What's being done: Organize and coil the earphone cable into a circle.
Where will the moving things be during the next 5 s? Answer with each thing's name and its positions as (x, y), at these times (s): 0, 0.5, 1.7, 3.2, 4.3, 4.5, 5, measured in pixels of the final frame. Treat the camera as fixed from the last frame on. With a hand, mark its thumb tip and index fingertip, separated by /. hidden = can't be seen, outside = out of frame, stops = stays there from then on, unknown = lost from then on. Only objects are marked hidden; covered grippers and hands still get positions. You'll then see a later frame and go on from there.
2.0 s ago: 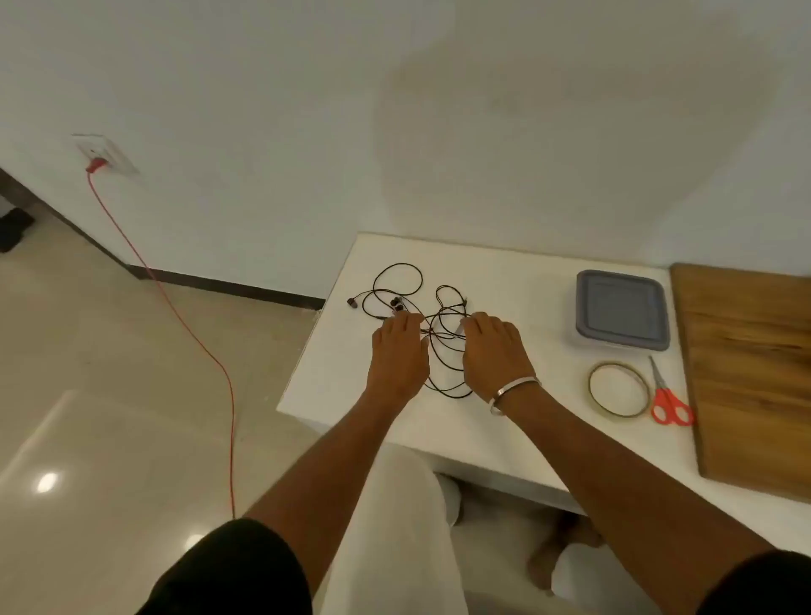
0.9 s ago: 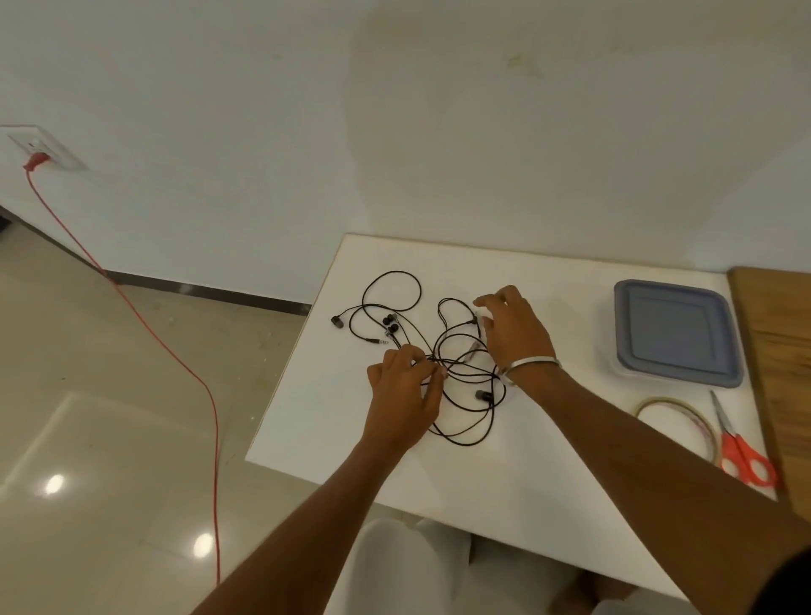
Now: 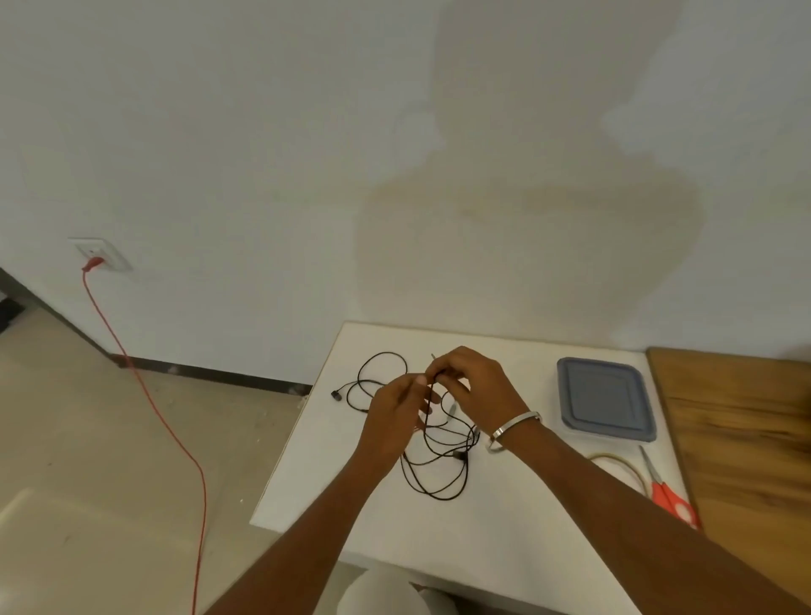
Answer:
black wired earphones with angled plug: (438, 425) (442, 437) (442, 418) (452, 412) (428, 410) (433, 405) (442, 396)
left hand: (420, 377)/(438, 382) (436, 376)/(440, 372) (342, 381)/(355, 387) (393, 350)/(400, 353) (415, 355)/(420, 358) (415, 355)/(421, 356) (372, 360)/(380, 363)
right hand: (440, 375)/(428, 376) (444, 396)/(436, 394) (488, 397)/(491, 400) (496, 398)/(484, 416) (442, 389)/(441, 350) (434, 374)/(421, 374) (486, 378)/(508, 411)

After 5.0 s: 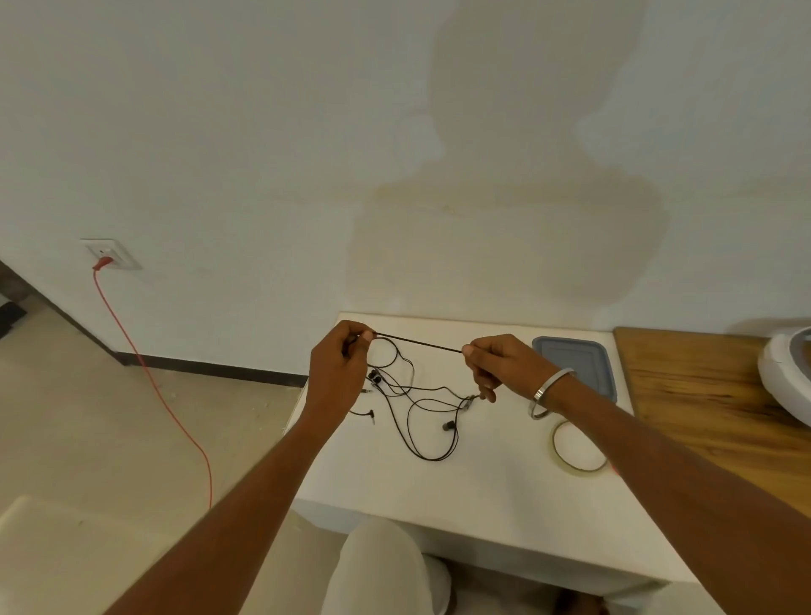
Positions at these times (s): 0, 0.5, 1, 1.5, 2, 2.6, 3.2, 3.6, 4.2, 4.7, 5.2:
black wired earphones with angled plug: (423, 361) (430, 377) (441, 402) (436, 386) (434, 382) (455, 415) (447, 380) (444, 375) (463, 377) (472, 380) (447, 369)
left hand: (364, 334)/(371, 336) (352, 373)/(355, 379) (425, 387)/(442, 338) (424, 348)/(433, 357) (352, 360)/(362, 367) (427, 367)/(443, 335) (425, 338)/(434, 348) (374, 334)/(384, 342) (383, 400)/(382, 356) (459, 354)/(469, 358) (394, 344)/(403, 348)
right hand: (462, 347)/(480, 372) (493, 335)/(511, 361) (464, 347)/(484, 371) (464, 348)/(485, 372) (496, 344)/(520, 369) (467, 339)/(491, 361) (475, 336)/(503, 361) (501, 337)/(530, 365) (487, 336)/(521, 358) (476, 344)/(505, 371) (484, 351)/(510, 379)

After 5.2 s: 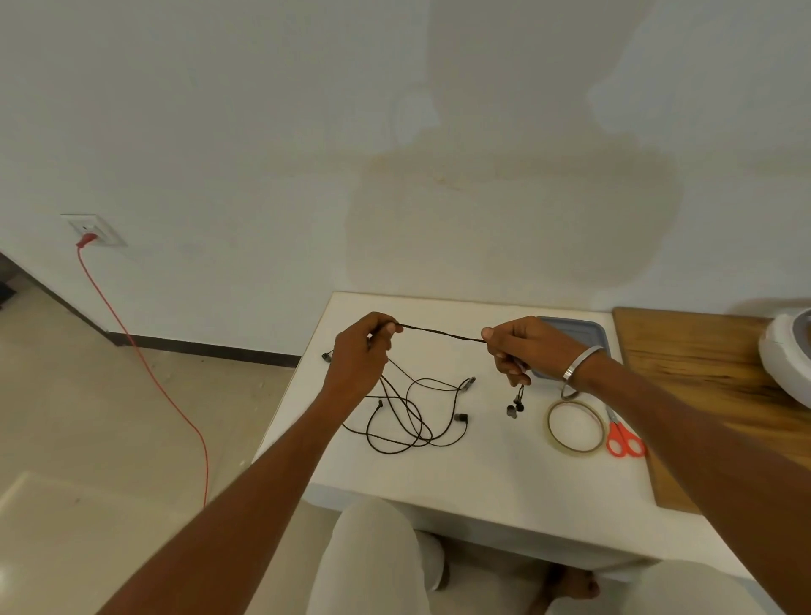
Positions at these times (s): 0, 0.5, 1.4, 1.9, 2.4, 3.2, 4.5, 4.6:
black wired earphones with angled plug: (441, 349) (478, 394) (444, 372) (443, 398) (498, 373) (475, 387) (488, 358) (488, 357)
left hand: (386, 323)/(397, 328) (464, 369)/(470, 330) (405, 323)/(413, 328) (436, 369)/(441, 358) (480, 397)/(491, 407) (466, 382)/(476, 382) (481, 422)/(491, 432) (475, 416)/(486, 428)
right hand: (480, 331)/(506, 359) (466, 339)/(486, 368) (458, 383)/(458, 405) (437, 362)/(423, 378) (502, 329)/(479, 320) (487, 387)/(480, 405) (479, 337)/(459, 345) (479, 345)/(462, 354)

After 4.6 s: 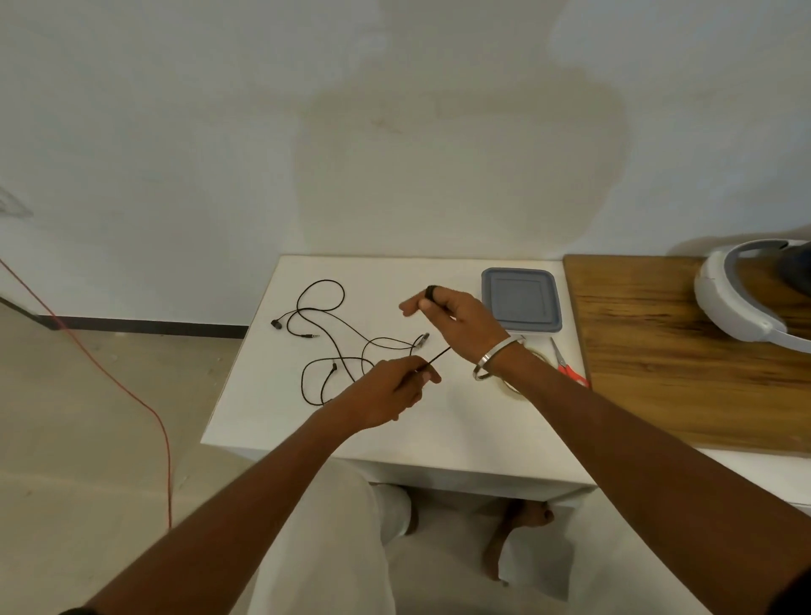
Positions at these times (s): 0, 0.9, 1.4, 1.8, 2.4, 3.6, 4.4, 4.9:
black wired earphones with angled plug: (435, 311) (419, 365) (413, 340) (425, 328) (423, 332) (403, 338) (415, 317) (423, 342)
left hand: (425, 370)/(436, 381) (388, 334)/(401, 344) (407, 359)/(416, 374) (430, 372)/(443, 388) (405, 364)/(414, 375) (389, 347)/(407, 343) (402, 352)/(415, 354) (395, 344)/(399, 347)
right hand: (424, 298)/(408, 309) (396, 333)/(403, 364) (407, 299)/(396, 324) (417, 290)/(400, 310) (402, 338)/(422, 350) (394, 298)/(386, 325) (399, 314)/(400, 333) (410, 356)/(426, 373)

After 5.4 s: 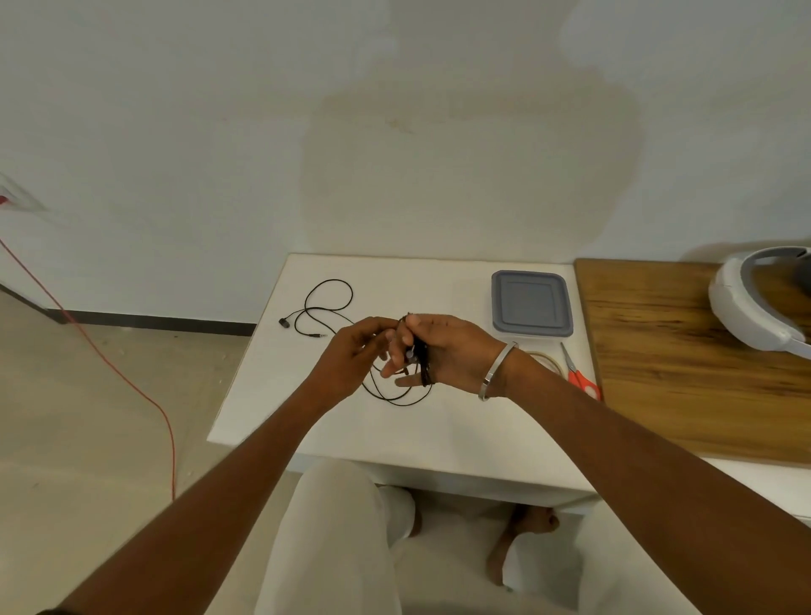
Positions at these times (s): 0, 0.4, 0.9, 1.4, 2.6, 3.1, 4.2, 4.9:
black wired earphones with angled plug: (418, 355) (410, 322) (431, 314) (421, 349) (416, 384) (413, 380) (407, 390) (431, 366)
left hand: (390, 334)/(409, 332) (416, 355)/(423, 375) (425, 378)/(443, 377) (410, 374)/(411, 376) (393, 395)/(401, 394) (394, 399)/(396, 395) (392, 398)/(397, 380) (420, 369)/(425, 352)
right hand: (402, 319)/(406, 346) (415, 276)/(406, 297) (420, 292)/(410, 316) (411, 363)/(428, 375) (404, 413)/(397, 398) (427, 432)/(407, 409) (400, 422)/(397, 410) (420, 388)/(413, 380)

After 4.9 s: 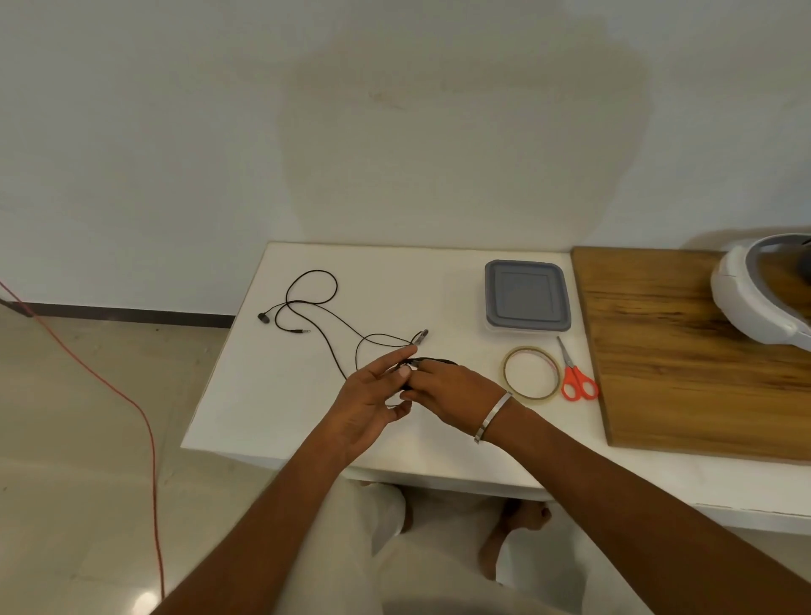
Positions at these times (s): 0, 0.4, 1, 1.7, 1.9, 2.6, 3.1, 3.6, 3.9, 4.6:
black wired earphones with angled plug: (421, 368) (428, 360) (437, 354) (430, 290) (429, 289) (423, 299) stops
left hand: (409, 370)/(415, 352) (409, 362)/(413, 354) (413, 352)/(419, 348) (409, 298)/(419, 285) (404, 292)/(412, 281) (412, 287)/(410, 271) (350, 306)/(361, 293) (292, 339)/(295, 314) (291, 344)/(294, 328) (311, 355)/(326, 333)
right hand: (409, 390)/(402, 381) (413, 377)/(409, 367) (419, 369)/(419, 362) (426, 321)/(423, 309) (425, 313)/(421, 302) (443, 305)/(431, 279) (445, 312)/(423, 302) (364, 377)/(368, 371) (352, 393)/(361, 385) (411, 350)/(415, 340)

